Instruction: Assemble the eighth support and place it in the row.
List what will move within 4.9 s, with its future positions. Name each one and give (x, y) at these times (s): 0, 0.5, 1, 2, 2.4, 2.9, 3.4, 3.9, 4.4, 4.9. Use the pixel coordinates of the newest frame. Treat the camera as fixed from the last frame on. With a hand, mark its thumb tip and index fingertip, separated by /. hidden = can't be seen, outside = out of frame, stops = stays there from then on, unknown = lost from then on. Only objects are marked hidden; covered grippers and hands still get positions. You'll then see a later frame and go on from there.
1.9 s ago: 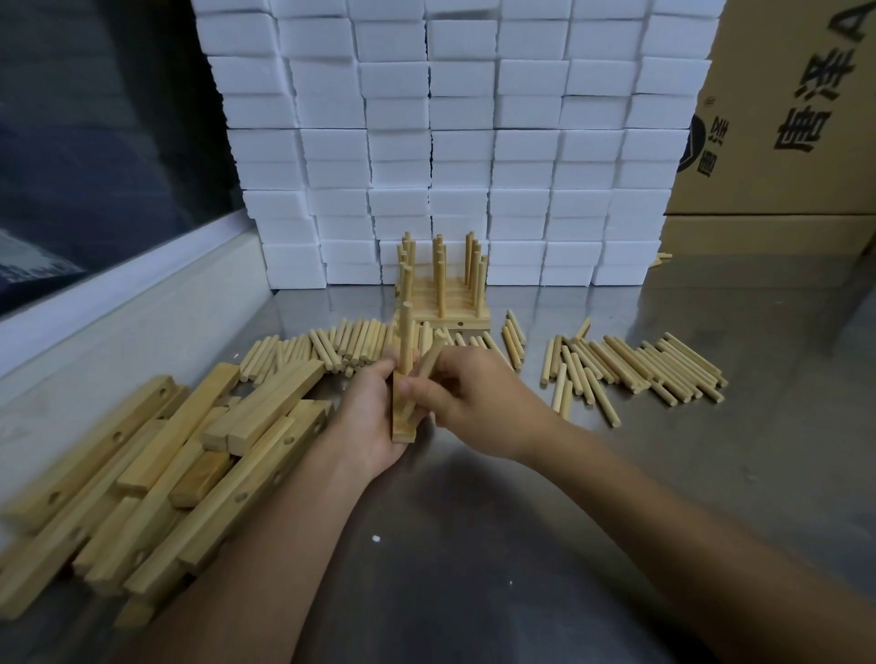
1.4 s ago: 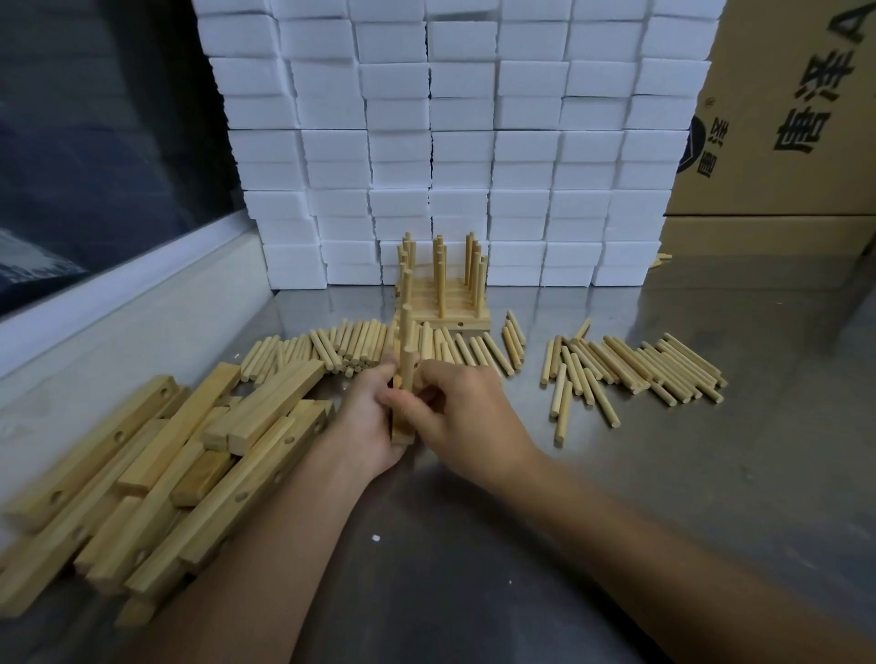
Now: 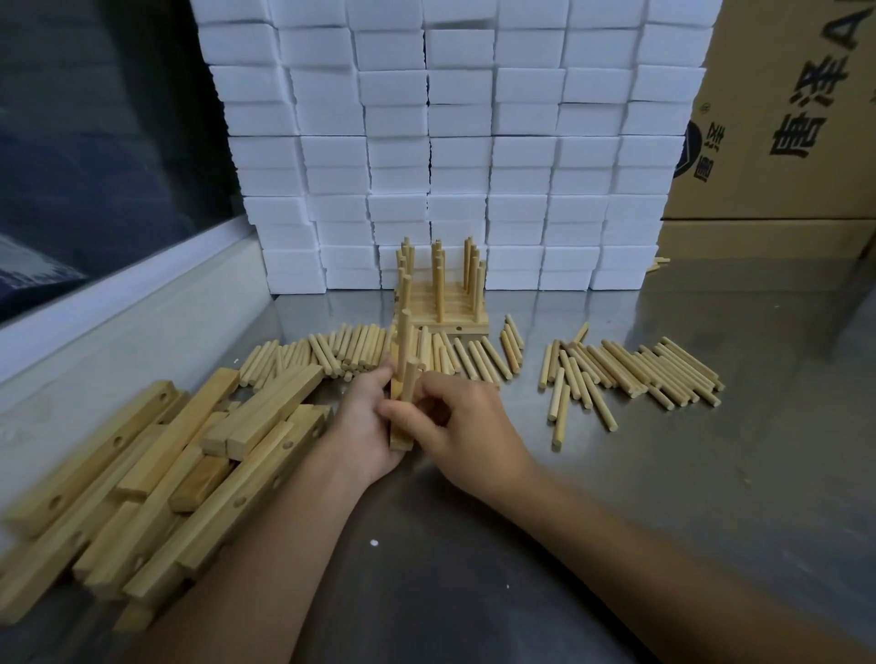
wooden support bar with pegs: (401, 411) (394, 391) (414, 364) (542, 325) (555, 301) (522, 297) stops
wooden dowel: (409, 389) (427, 381) (476, 322) (608, 287) (600, 268) (560, 271) (554, 267) stops
left hand: (403, 362)/(425, 375) (381, 355)/(416, 371) (403, 357)/(418, 350) (414, 362)/(428, 360) (433, 370)/(431, 377) (436, 367)/(428, 377) stops
right hand: (384, 400)/(407, 416) (402, 416)/(413, 412) (469, 359)/(480, 337) (573, 329)/(567, 316) (588, 306)/(576, 298) (547, 297)/(537, 292) (519, 298)/(537, 296) (512, 297)/(539, 291) (512, 298)/(531, 287) (521, 282)/(531, 280)

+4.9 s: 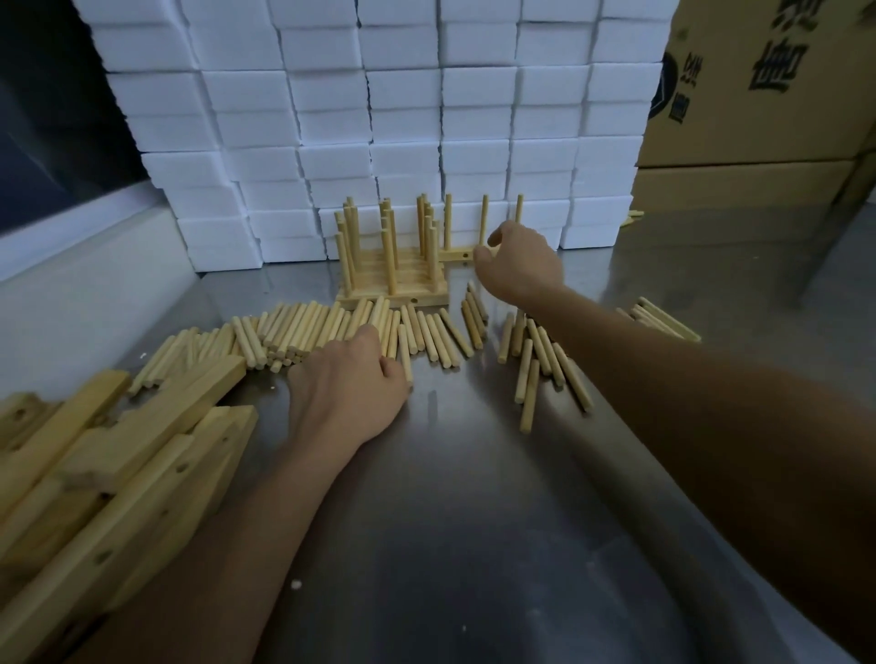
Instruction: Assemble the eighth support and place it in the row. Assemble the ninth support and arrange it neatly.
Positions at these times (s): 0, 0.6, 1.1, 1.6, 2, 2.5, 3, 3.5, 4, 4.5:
wooden bar with three holes: (164, 422) (164, 422) (177, 420) (189, 419) (243, 369) (331, 426) (334, 365) (370, 387) (362, 386) (358, 377)
drilled wooden bar: (157, 507) (157, 507) (180, 491) (201, 477) (222, 519) (262, 517) (274, 577) stops
drilled wooden bar: hidden hidden hidden hidden (209, 485) (290, 430) (386, 407) stops
left hand: (380, 349)/(370, 360) (379, 345)/(368, 355) (249, 371)/(227, 346) (235, 388)/(199, 355) (297, 308)/(270, 292) (386, 382)/(372, 382) (374, 291)/(398, 323) (412, 300)/(423, 323) (384, 315)/(399, 318) (379, 319)/(394, 316)
right hand: (482, 243)/(493, 241) (450, 311)/(447, 313) (456, 315)/(449, 316) (460, 313)/(453, 314) (461, 313)/(454, 313) (463, 314)/(454, 317) (462, 313)/(453, 318) (463, 313)/(457, 318) (482, 312)/(479, 304) (396, 353)/(434, 363)

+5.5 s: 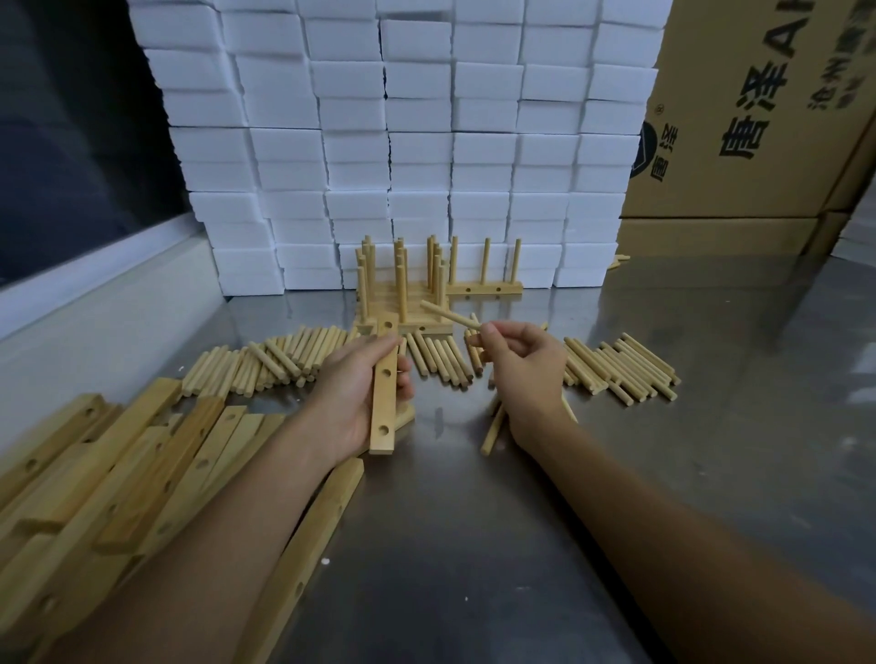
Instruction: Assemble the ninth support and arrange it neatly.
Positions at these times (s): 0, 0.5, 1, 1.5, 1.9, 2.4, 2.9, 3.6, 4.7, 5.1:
wooden bar with three holes: (385, 386) (389, 385) (388, 384) (391, 387) (396, 392) (397, 394) (391, 390) (373, 376) stops
wooden dowel: (453, 316) (438, 331) (439, 328) (440, 330) (444, 329) (443, 318) (442, 307) (394, 295) (392, 295) (384, 291)
wooden dowel: hidden (476, 396) (476, 396) (476, 396) (476, 396) (476, 396) (476, 396) (476, 395) (457, 346) (452, 337)
left hand: (400, 337)/(413, 340) (419, 345)/(411, 314) (422, 353)/(397, 308) (423, 362)/(415, 323) (425, 368)/(428, 336) (416, 350)/(441, 346) (405, 340)/(431, 354) (377, 335)/(395, 345) stops
right hand: (487, 326)/(481, 328) (478, 341)/(471, 341) (479, 333)/(476, 333) (444, 330)/(446, 329) (430, 326)/(444, 352) (433, 331)/(427, 334) (424, 318)/(425, 310) (486, 382)/(471, 378) (428, 332)/(444, 344) (448, 330)/(441, 339)

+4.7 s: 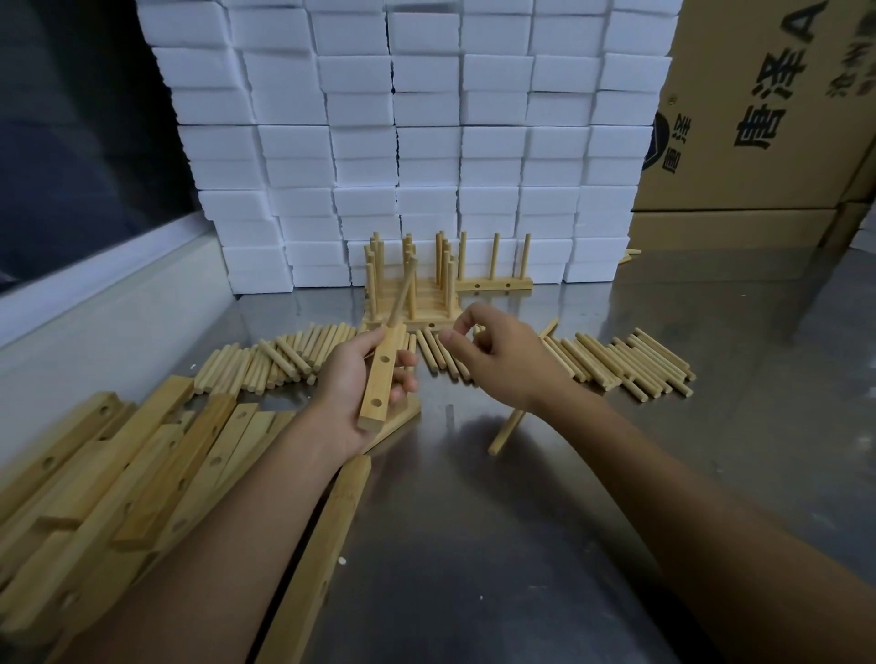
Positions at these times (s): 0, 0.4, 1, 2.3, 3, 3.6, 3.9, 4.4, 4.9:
wooden dowel: (402, 292) (393, 288) (386, 284) (403, 274) (405, 274) (409, 275) (394, 272) (381, 275) (380, 273)
wooden dowel: (469, 342) (463, 333) (466, 307) (392, 315) (395, 318) (395, 320) (385, 314) (375, 311) (374, 311)
right hand: (438, 329)/(455, 341) (459, 326)/(451, 336) (467, 297)/(461, 329) (382, 322)/(386, 328) (387, 324)/(394, 344) (383, 327)/(384, 344) (374, 343)/(374, 337) (477, 371)/(468, 363) (510, 421)/(491, 413)

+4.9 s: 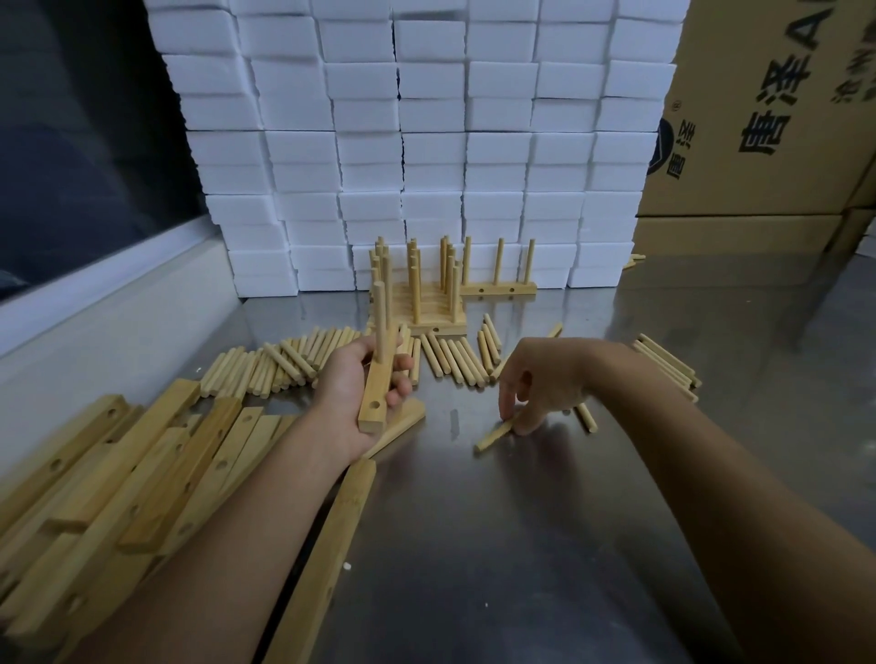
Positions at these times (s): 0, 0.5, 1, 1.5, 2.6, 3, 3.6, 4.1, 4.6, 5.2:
wooden dowel: (501, 431) (447, 344) (457, 314) (459, 308) (485, 278) (450, 307) (402, 344) (380, 360) (366, 368) (353, 366)
left hand: (390, 339)/(415, 342) (389, 340)/(414, 342) (390, 339)/(413, 340) (388, 341)/(413, 341) (389, 339)/(414, 342) (388, 339)/(411, 343) (385, 337)/(410, 346) (386, 341)/(416, 345) (389, 343)/(401, 352) (381, 346)/(393, 356)
right hand: (515, 427)/(496, 418) (477, 356)/(440, 341) (434, 305)/(474, 326) (444, 301)/(469, 322) (477, 273)/(486, 270) (446, 298)/(453, 263) (398, 324)/(399, 364) (378, 352)/(384, 375) (358, 376)/(379, 383) (348, 368)/(373, 390)

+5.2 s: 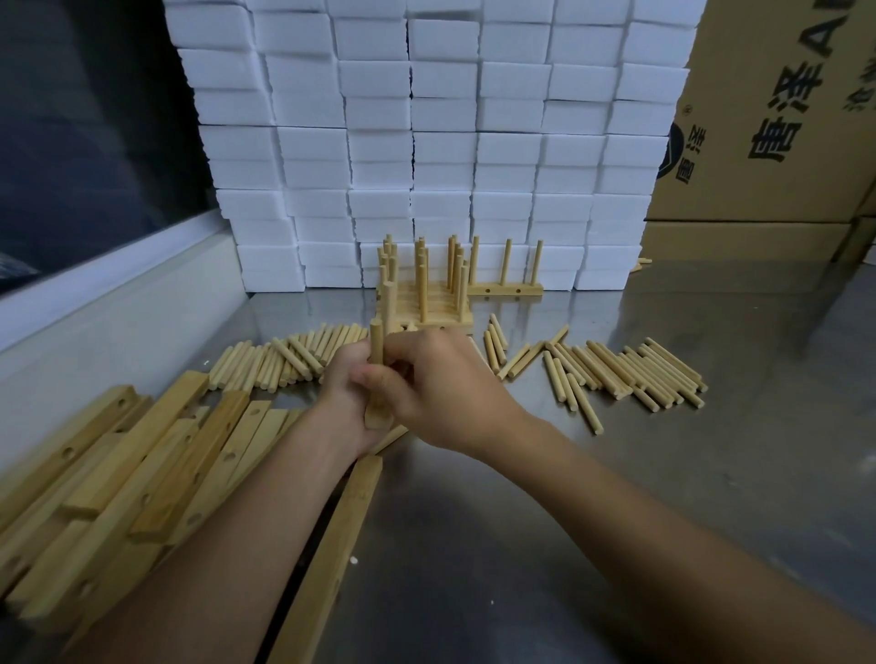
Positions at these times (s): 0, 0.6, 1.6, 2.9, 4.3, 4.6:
wooden bar with three holes: (381, 385) (379, 386) (421, 356) (443, 348) (542, 306) (519, 306)
wooden dowel: (391, 274) (392, 278) (375, 297) (391, 299) (505, 273) (488, 273)
wooden dowel: (389, 309) (385, 311) (421, 307) (447, 300) (544, 273) (523, 275)
wooden dowel: (376, 359) (375, 360) (475, 315) (504, 298) (586, 272) (560, 274)
left hand: (389, 344)/(403, 353) (389, 348)/(401, 357) (394, 338)/(413, 336) (410, 335)/(417, 324) (398, 351)/(405, 352) (399, 345)/(405, 349)
right hand: (358, 364)/(382, 386) (360, 369)/(375, 394) (465, 305)/(461, 329) (496, 305)/(486, 322) (581, 289)/(579, 303) (552, 291)/(557, 303)

